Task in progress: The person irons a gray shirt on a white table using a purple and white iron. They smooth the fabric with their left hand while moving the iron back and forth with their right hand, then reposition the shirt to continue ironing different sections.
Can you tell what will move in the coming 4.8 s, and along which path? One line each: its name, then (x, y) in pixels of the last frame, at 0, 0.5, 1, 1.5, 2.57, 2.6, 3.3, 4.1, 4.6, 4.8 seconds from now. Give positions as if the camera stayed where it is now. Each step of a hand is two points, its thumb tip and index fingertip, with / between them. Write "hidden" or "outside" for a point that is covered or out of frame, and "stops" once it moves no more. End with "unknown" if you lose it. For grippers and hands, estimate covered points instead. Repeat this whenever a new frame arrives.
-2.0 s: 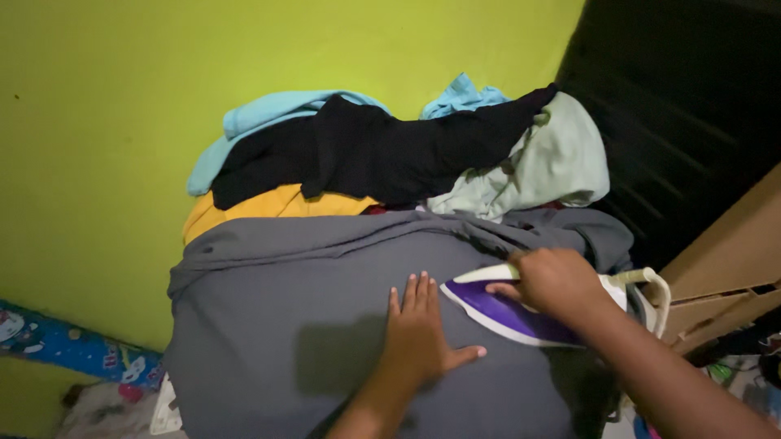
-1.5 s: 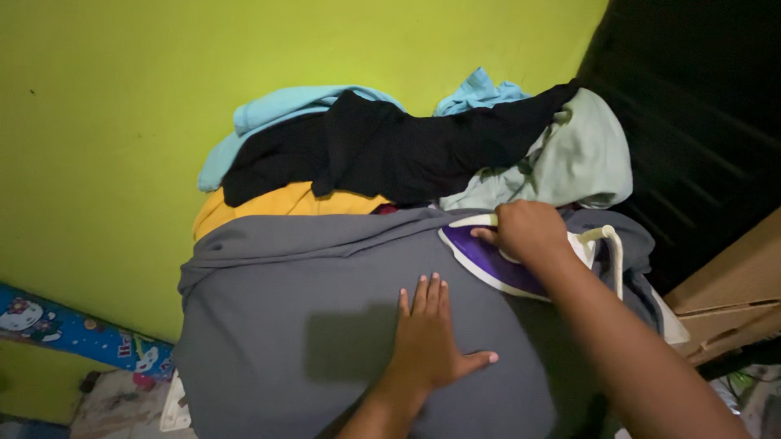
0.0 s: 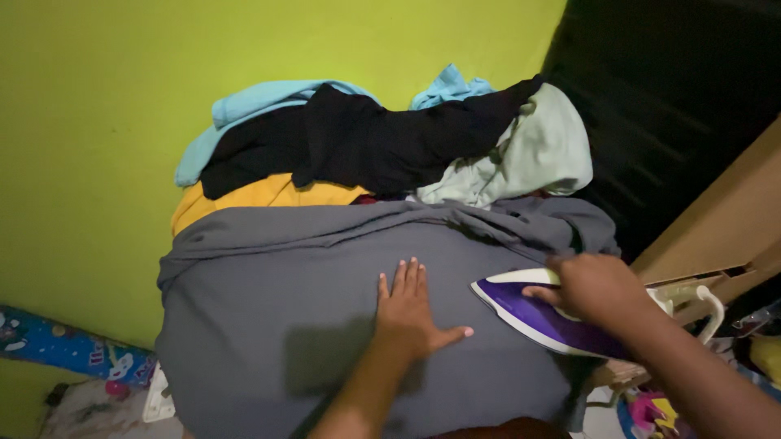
purple and white iron: (564, 312) (552, 271) (539, 234) (551, 260) (521, 275) (516, 270) (500, 246) (574, 264) (586, 267) (594, 277)
gray shirt: (376, 315) (376, 315) (376, 315) (376, 315) (376, 315) (376, 315) (376, 315) (401, 321) (406, 317) (416, 322)
left hand: (469, 334)/(416, 265) (468, 334)/(416, 263) (466, 334)/(415, 264) (464, 334)/(415, 263) (464, 333)/(412, 262) (465, 333)/(412, 262) (462, 330)/(411, 262) (438, 323)/(405, 267) (445, 334)/(426, 274) (466, 334)/(445, 275)
right hand: (524, 294)/(555, 274) (510, 248)/(545, 241) (501, 211)/(535, 210) (516, 236)/(551, 229) (480, 261)/(514, 248) (475, 257)/(509, 244) (463, 226)/(495, 216) (539, 234)/(580, 233) (562, 239)/(601, 247) (572, 243)/(614, 260)

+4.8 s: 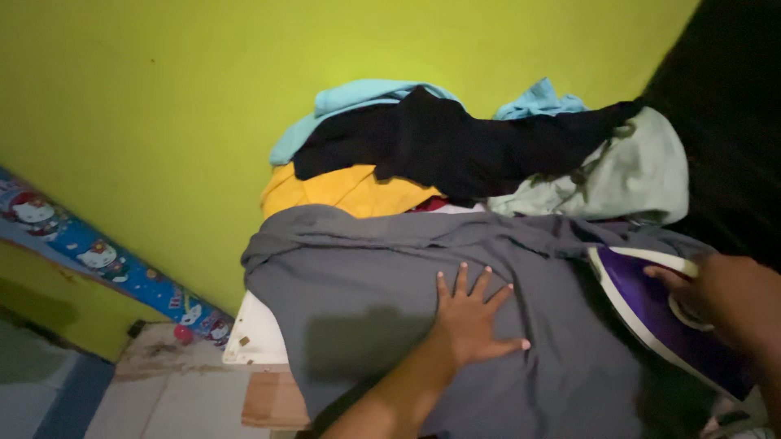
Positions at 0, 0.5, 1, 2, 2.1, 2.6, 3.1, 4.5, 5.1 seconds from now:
purple and white iron: (671, 315) (622, 322) (626, 316) (626, 316) (626, 316) (628, 305) (648, 240) (373, 296) (351, 279)
gray shirt: (476, 327) (469, 327) (463, 318) (467, 286) (463, 290) (478, 299) (480, 308) (439, 299) (439, 299)
left hand: (525, 348)/(508, 285) (492, 284)/(479, 256) (329, 264)/(327, 233) (372, 224)/(375, 185) (373, 231)/(372, 198) (544, 377)/(550, 340) (638, 416)/(621, 342) (305, 349)/(268, 273) (302, 350)/(262, 275)
right hand: (652, 274)/(699, 301) (595, 281)/(636, 287) (591, 252)/(616, 241) (599, 219)/(623, 216) (593, 239)/(617, 238) (615, 279)/(647, 270) (628, 223)/(665, 207) (322, 297)/(357, 272) (305, 281)/(342, 260)

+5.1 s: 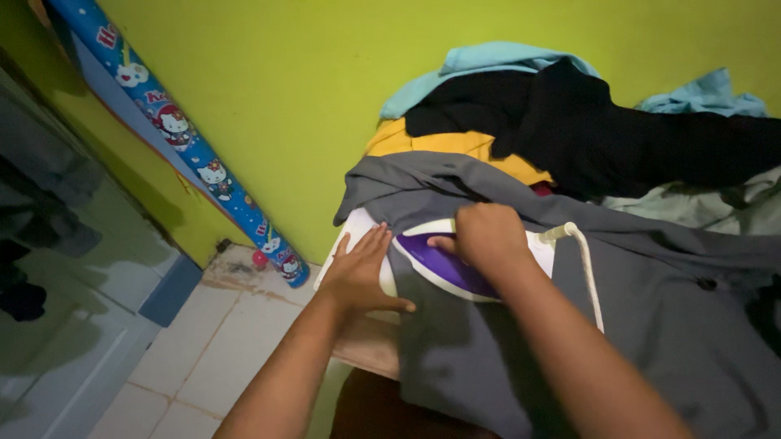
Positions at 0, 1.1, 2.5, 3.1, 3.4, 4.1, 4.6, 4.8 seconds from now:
purple and white iron: (473, 259) (477, 259) (480, 269) (482, 265) (477, 245) (492, 301) (496, 306) (497, 308)
left hand: (410, 314)/(384, 229) (409, 313)/(384, 227) (409, 309)/(383, 226) (409, 312)/(385, 226) (410, 302)/(384, 225) (394, 262)/(387, 226) stops
right hand: (430, 248)/(473, 237) (434, 247)/(474, 234) (437, 262)/(475, 245) (437, 254)/(478, 239) (435, 232)/(477, 221) (445, 293)/(482, 272) (450, 299)/(489, 277) (451, 307)/(488, 280)

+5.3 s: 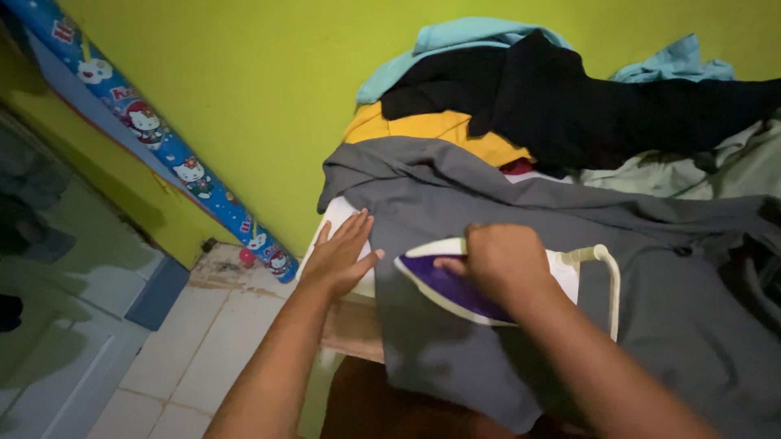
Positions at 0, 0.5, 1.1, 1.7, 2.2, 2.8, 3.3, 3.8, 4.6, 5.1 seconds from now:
purple and white iron: (487, 282) (484, 283) (469, 228) (496, 279) (488, 267) (468, 225) (480, 266) (491, 298) (622, 323) (733, 340)
left hand: (382, 256)/(371, 215) (387, 307)/(370, 221) (390, 303)/(370, 220) (390, 302)/(369, 220) (388, 305)/(368, 220) (390, 300)/(369, 218) (380, 271)/(371, 220) stops
right hand: (436, 267)/(480, 254) (433, 268)/(474, 251) (421, 206)/(458, 201) (448, 274)/(487, 252) (439, 258)/(482, 238) (421, 211)/(463, 200) (432, 258)/(475, 242) (447, 294)/(482, 269) (577, 313)/(628, 294) (693, 315)/(760, 308)

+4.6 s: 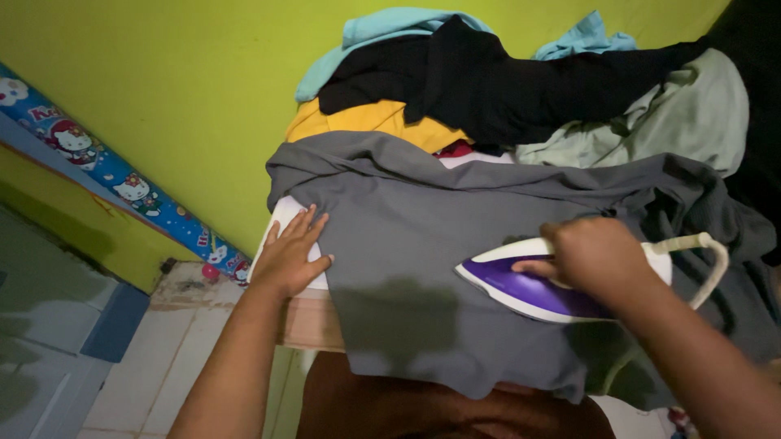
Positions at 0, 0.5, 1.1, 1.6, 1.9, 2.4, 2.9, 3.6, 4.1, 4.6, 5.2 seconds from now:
purple and white iron: (564, 279) (659, 281) (606, 266) (453, 248) (417, 251) (428, 251) (428, 251) (433, 256) (466, 259) (612, 274) (670, 282)
left hand: (330, 261)/(324, 214) (330, 262)/(324, 215) (325, 257)/(320, 214) (324, 254)/(319, 211) (334, 246)/(319, 211) (333, 245)/(319, 210) (337, 252)/(321, 212) stops
right hand: (517, 274)/(560, 250) (619, 262)/(673, 248) (566, 260)/(606, 235) (414, 253)/(450, 225) (379, 250)/(410, 218) (632, 233)/(644, 231) (629, 255)/(653, 225) (411, 229)/(433, 205) (415, 212)/(446, 207) (570, 219)/(603, 220) (633, 225)/(658, 226)

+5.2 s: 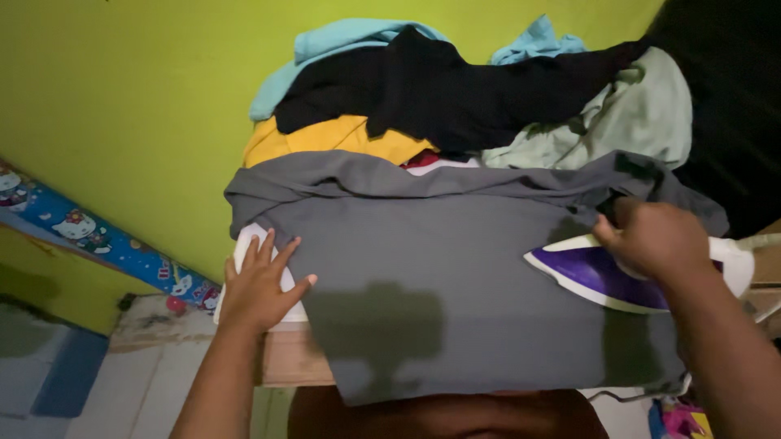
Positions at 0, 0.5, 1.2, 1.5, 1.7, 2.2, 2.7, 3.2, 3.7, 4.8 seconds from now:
purple and white iron: (635, 273) (476, 258) (417, 270) (459, 267) (507, 271) (638, 281) (643, 286) (549, 278) (438, 267) (382, 252)
left hand: (314, 282)/(296, 239) (310, 278)/(293, 238) (293, 267)/(293, 237) (293, 267)/(293, 236) (292, 267)/(292, 235) (290, 266)/(290, 235) (288, 266)/(290, 235) (285, 267)/(286, 237) (277, 270)/(280, 238) (275, 271)/(278, 239)
right hand: (595, 224)/(618, 223) (426, 224)/(450, 218) (360, 222)/(389, 222) (409, 216)/(440, 216) (462, 215)/(495, 223) (598, 217)/(635, 234) (600, 231)/(636, 236) (500, 236)/(531, 237) (369, 247)/(403, 219) (314, 242)/(339, 209)

